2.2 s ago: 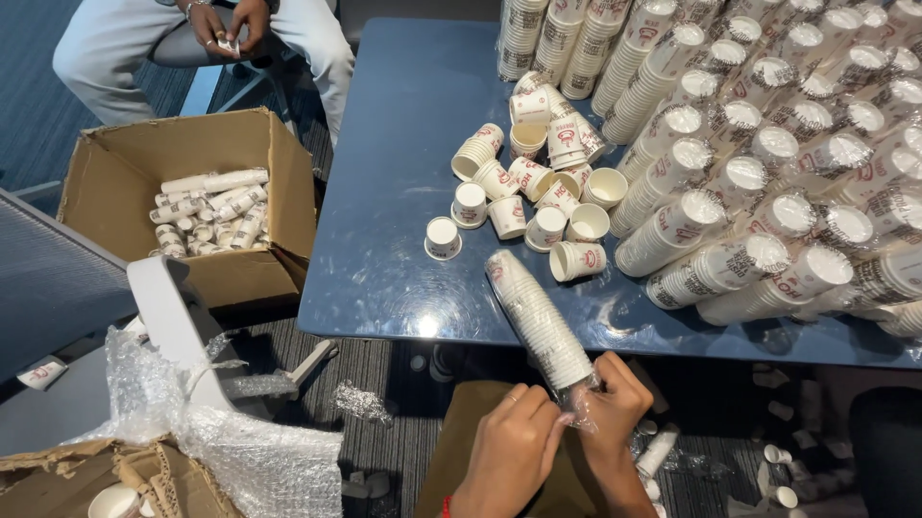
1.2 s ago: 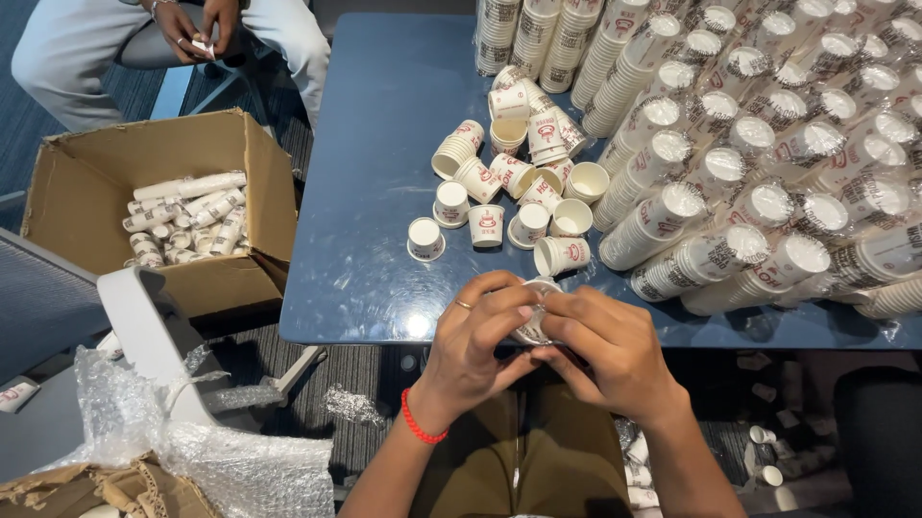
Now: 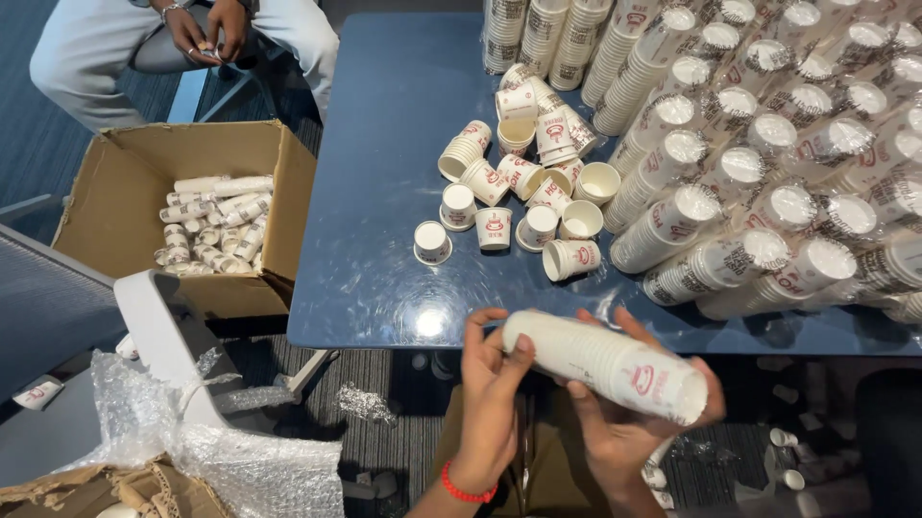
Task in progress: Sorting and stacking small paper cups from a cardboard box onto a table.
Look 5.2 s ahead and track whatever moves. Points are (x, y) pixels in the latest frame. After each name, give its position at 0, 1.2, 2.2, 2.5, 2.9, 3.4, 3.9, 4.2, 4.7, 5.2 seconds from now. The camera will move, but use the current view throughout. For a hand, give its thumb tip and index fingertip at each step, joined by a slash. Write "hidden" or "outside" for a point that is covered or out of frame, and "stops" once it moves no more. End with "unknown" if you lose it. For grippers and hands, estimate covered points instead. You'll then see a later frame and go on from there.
plastic-wrapped sleeve of paper cups: (605, 367) (677, 262) stops
white paper cup with red print: (571, 258) (519, 290) (512, 282) stops
white paper cup with red print: (581, 220) (581, 220) (560, 239) (561, 239) (574, 230) (534, 270) (510, 278) (509, 277) hidden hidden
white paper cup with red print: (431, 242) (431, 242) (431, 242) (460, 230) (537, 278) hidden hidden hidden hidden hidden
white paper cup with red print: (493, 227) (493, 227) (493, 227) (493, 227) (493, 227) (493, 227) (426, 275) (421, 293) (521, 289) hidden
white paper cup with red print: (537, 227) (537, 227) (537, 227) (537, 227) (537, 227) (537, 227) (537, 227) (537, 227) (525, 233) (530, 263)
left hand: (517, 331)/(497, 311) (540, 295)/(529, 263) (461, 256)/(430, 215) (478, 241)/(452, 204) (542, 293)/(537, 252) (527, 323)/(493, 269) (440, 292)/(441, 253) (450, 293)/(424, 264) (555, 292)/(526, 258) (485, 286)/(457, 229)
right hand: (573, 378)/(676, 356) (553, 279)/(548, 246) (553, 254)/(560, 208) (545, 252)/(574, 216) (559, 244)/(597, 221) (536, 292)/(519, 269) (508, 296)/(489, 260) (550, 241)/(528, 199) (525, 248)/(526, 203) (519, 291)/(517, 245)

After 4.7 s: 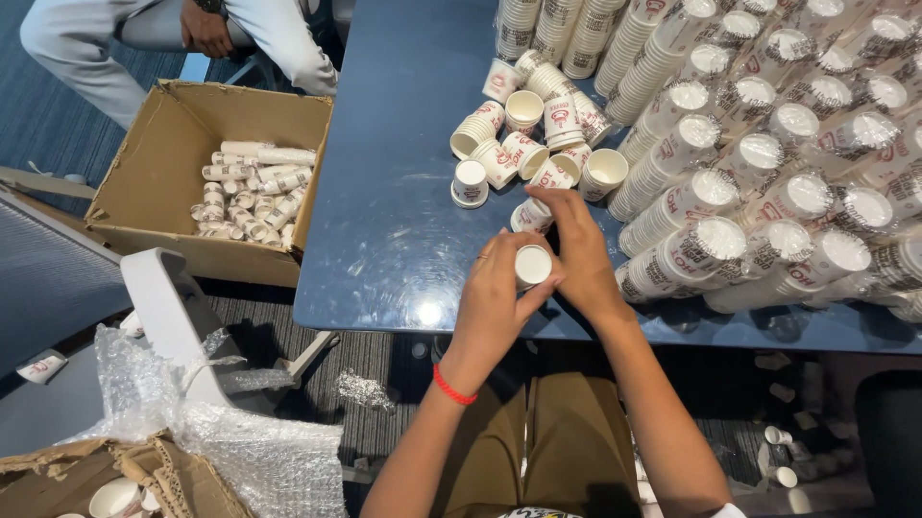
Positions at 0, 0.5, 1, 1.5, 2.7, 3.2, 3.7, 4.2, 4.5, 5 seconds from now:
white paper cup with red print: (532, 216) (535, 248) (529, 247) hidden hidden hidden hidden hidden hidden hidden
white paper cup with red print: (500, 79) (500, 79) (392, 108) (525, 249) hidden hidden hidden hidden hidden hidden
white paper cup with red print: (552, 177) (552, 177) (552, 177) (551, 172) (532, 249) (532, 249) (532, 249) hidden hidden hidden
short stack of paper cups: (524, 112) (524, 112) (524, 112) (524, 112) (524, 112) (528, 98) (482, 89) (516, 237) (539, 247) hidden
short stack of paper cups: (562, 122) (562, 122) (562, 122) (562, 122) (562, 122) (548, 127) (534, 149) (572, 146) (564, 209) (533, 242)
white paper cup with red print: (470, 183) (470, 183) (470, 183) (470, 183) (470, 183) (470, 183) (470, 183) (470, 183) (470, 183) (451, 187)
left hand: (560, 277)/(531, 242) (488, 270)/(462, 212) (426, 140)/(413, 122) (552, 261)/(528, 220) (477, 259)/(460, 212) (527, 117)/(535, 84) (496, 102)/(477, 102) (542, 250)/(513, 191) (557, 272)/(522, 200) (456, 242)/(474, 182)
right hand: (530, 233)/(534, 187) (523, 276)/(523, 229) (573, 241)/(564, 203) (550, 206)/(542, 166) (570, 175)/(569, 157) (552, 142)/(552, 123) (525, 157)/(542, 123) (589, 152)/(620, 106) (566, 223)/(584, 193) (552, 211)/(537, 179)

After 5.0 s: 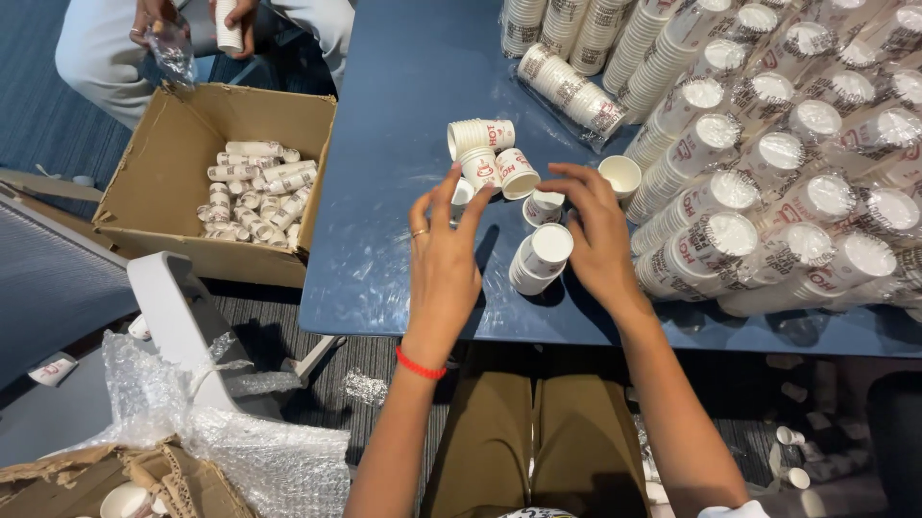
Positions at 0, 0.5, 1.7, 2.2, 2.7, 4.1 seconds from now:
white paper cup with red print: (543, 206) (573, 219) (552, 241) (556, 251) (556, 251) hidden
white paper cup with red print: (460, 197) (464, 235) hidden hidden hidden hidden
white paper cup with red print: (516, 173) (516, 173) (516, 173) (513, 180) (576, 200) hidden
white paper cup with red print: (480, 170) (480, 170) (480, 170) (480, 170) (461, 185) (571, 266)
left hand: (463, 251)/(482, 189) (487, 241)/(454, 213) (560, 268)/(541, 219) (457, 220)/(491, 172) (474, 200)/(453, 162) (533, 212)/(545, 227)
right hand: (563, 219)/(547, 186) (558, 240)/(577, 202) (534, 258)/(550, 232) (514, 182)/(509, 166) (571, 209)/(579, 164) (515, 292)/(581, 210)

